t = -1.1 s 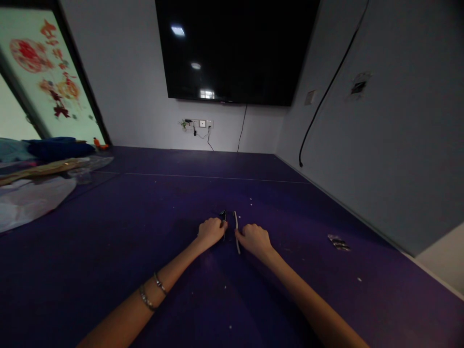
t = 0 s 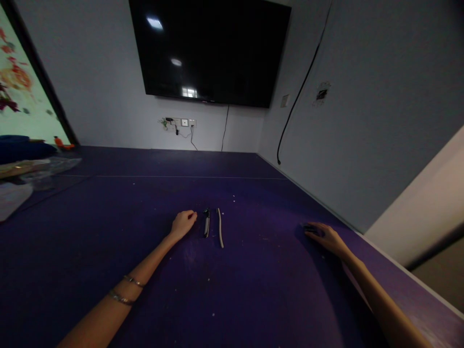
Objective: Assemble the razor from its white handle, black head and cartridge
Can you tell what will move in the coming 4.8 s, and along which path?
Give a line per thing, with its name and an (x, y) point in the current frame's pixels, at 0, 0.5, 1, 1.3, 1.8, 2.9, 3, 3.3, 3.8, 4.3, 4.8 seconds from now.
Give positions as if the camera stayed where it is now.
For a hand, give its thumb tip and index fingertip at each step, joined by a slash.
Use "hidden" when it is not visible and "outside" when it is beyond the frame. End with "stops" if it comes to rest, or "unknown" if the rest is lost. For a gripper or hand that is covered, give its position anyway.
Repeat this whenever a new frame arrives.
pack of razor cartridges: (310, 229) (288, 221) (233, 219) stops
left hand: (196, 213)/(195, 222) (197, 213)/(196, 222) (197, 214)/(197, 223) (197, 215)/(197, 223) (197, 215)/(197, 223) (190, 216)/(187, 209) (190, 216)/(187, 209) (190, 216)/(187, 209) (189, 216)/(187, 209) (189, 212)/(188, 210) (213, 218)/(208, 219)
right hand: (307, 232)/(305, 225) (284, 223)/(287, 214) (230, 224)/(233, 212) (228, 226)/(231, 213) (228, 226)/(231, 213) (250, 217)/(248, 212) stops

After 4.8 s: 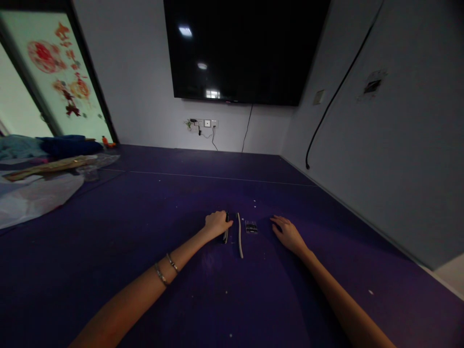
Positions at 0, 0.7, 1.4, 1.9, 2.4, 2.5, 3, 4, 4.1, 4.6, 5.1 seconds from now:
black and silver razor: (226, 231) (211, 216) (209, 220) (209, 222) (208, 221) (208, 221) (217, 211) (235, 214) stops
white toothbrush-like handle: (240, 235) (240, 235) (240, 235) (240, 235) (240, 235) (240, 235) (240, 235) (240, 236) (241, 236) (255, 202) (254, 206)
left hand: (232, 221)/(226, 222) (215, 208)/(215, 213) (215, 210)/(214, 218) (216, 211)/(214, 218) (216, 211)/(215, 217) (216, 211)/(215, 218) (220, 204)/(225, 208) (240, 214)/(234, 211) (241, 216)/(235, 212) (240, 217)/(233, 213) (240, 217)/(231, 212)
right hand: (274, 225)/(269, 219) (274, 225)/(270, 220) (274, 225)/(270, 219) (273, 225)/(269, 219) (274, 225)/(270, 219) (274, 225)/(270, 219) (274, 225)/(270, 219) (238, 240)/(245, 246) (240, 240)/(245, 245) (269, 211)/(263, 211) (266, 212)/(261, 210)

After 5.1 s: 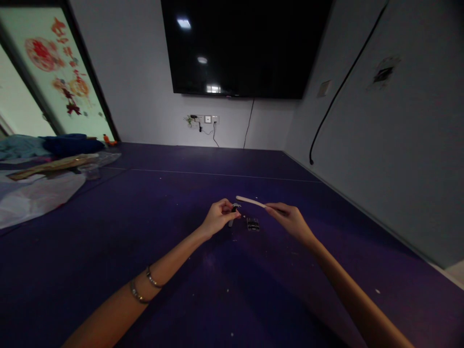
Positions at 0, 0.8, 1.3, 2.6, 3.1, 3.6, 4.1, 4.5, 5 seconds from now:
white toothbrush-like handle: (255, 203) (257, 207) (258, 208) (256, 207) (256, 210) (252, 212) (253, 212) (257, 209) (262, 211)
right hand: (267, 209)/(263, 207) (270, 212)/(264, 210) (273, 212)/(267, 210) (273, 212)/(267, 209) (272, 214)/(265, 211) (269, 214)/(263, 211) (272, 213)/(266, 210) stops

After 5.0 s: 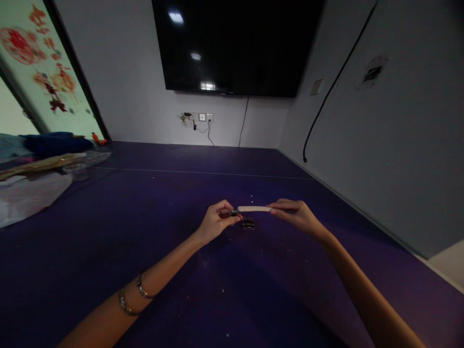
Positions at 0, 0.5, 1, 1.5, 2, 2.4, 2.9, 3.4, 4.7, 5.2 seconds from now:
black and silver razor: (234, 214) (235, 214) (237, 216) (235, 217) (236, 214) (236, 214) (236, 213) (223, 207) (226, 206) (228, 207)
white toothbrush-like handle: (257, 209) (258, 211) (259, 208) (252, 211) (259, 207) (260, 208) (265, 204) (251, 200) (248, 224) (246, 223)
left hand: (242, 219)/(234, 215) (243, 220)/(235, 216) (244, 221)/(236, 217) (244, 222)/(236, 218) (244, 220)/(234, 216) (243, 220)/(235, 216) (242, 219)/(233, 214) (231, 206)/(231, 212) stops
right hand: (271, 211)/(265, 209) (271, 213)/(264, 210) (271, 212)/(265, 210) (269, 214)/(262, 211) (273, 211)/(267, 209) (273, 212)/(266, 210) (275, 210)/(270, 208) (254, 211)/(253, 216) (249, 236)/(244, 221) (249, 237)/(244, 222)

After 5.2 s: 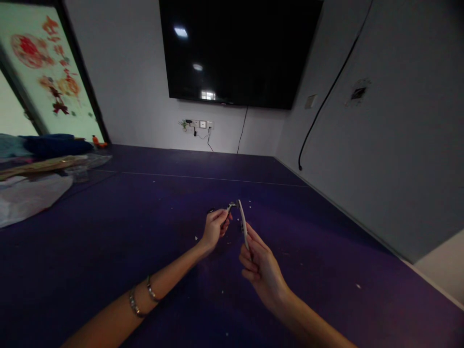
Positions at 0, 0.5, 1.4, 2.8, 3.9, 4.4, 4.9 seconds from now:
black and silver razor: (228, 211) (228, 209) (228, 210) (228, 210) (234, 213) (235, 215) (236, 226)
white toothbrush-like handle: (244, 226) (241, 232) (242, 232) (256, 209) (256, 215) stops
left hand: (228, 210)/(230, 219) (230, 210)/(230, 219) (232, 211)/(232, 220) (230, 210)/(233, 217) (237, 215)/(238, 221) (238, 217)/(239, 223) (238, 219)/(241, 228)
right hand: (247, 239)/(242, 226) (244, 244)/(241, 230) (243, 244)/(241, 230) (255, 223)/(252, 211) (262, 215)/(268, 231) stops

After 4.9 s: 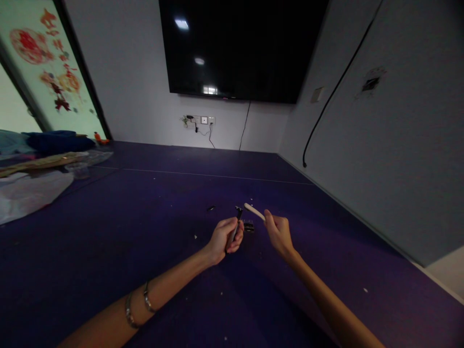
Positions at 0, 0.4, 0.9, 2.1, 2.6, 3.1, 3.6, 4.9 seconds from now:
white toothbrush-like handle: (259, 215) (256, 214) (256, 216) (255, 215) (257, 214) (261, 211) (261, 195) (247, 233)
left hand: (239, 218)/(242, 228) (240, 218)/(244, 231) (239, 219)/(243, 230) (237, 218)/(241, 222) (237, 218)/(241, 222) (236, 217)/(240, 221) (238, 214)/(243, 215) (244, 221)/(246, 217)
right hand: (265, 213)/(271, 231) (265, 213)/(270, 232) (266, 214)/(267, 230) (267, 209)/(277, 225) (267, 209)/(279, 228) (271, 208)/(285, 226) (264, 208)/(259, 214) (247, 250)/(241, 255)

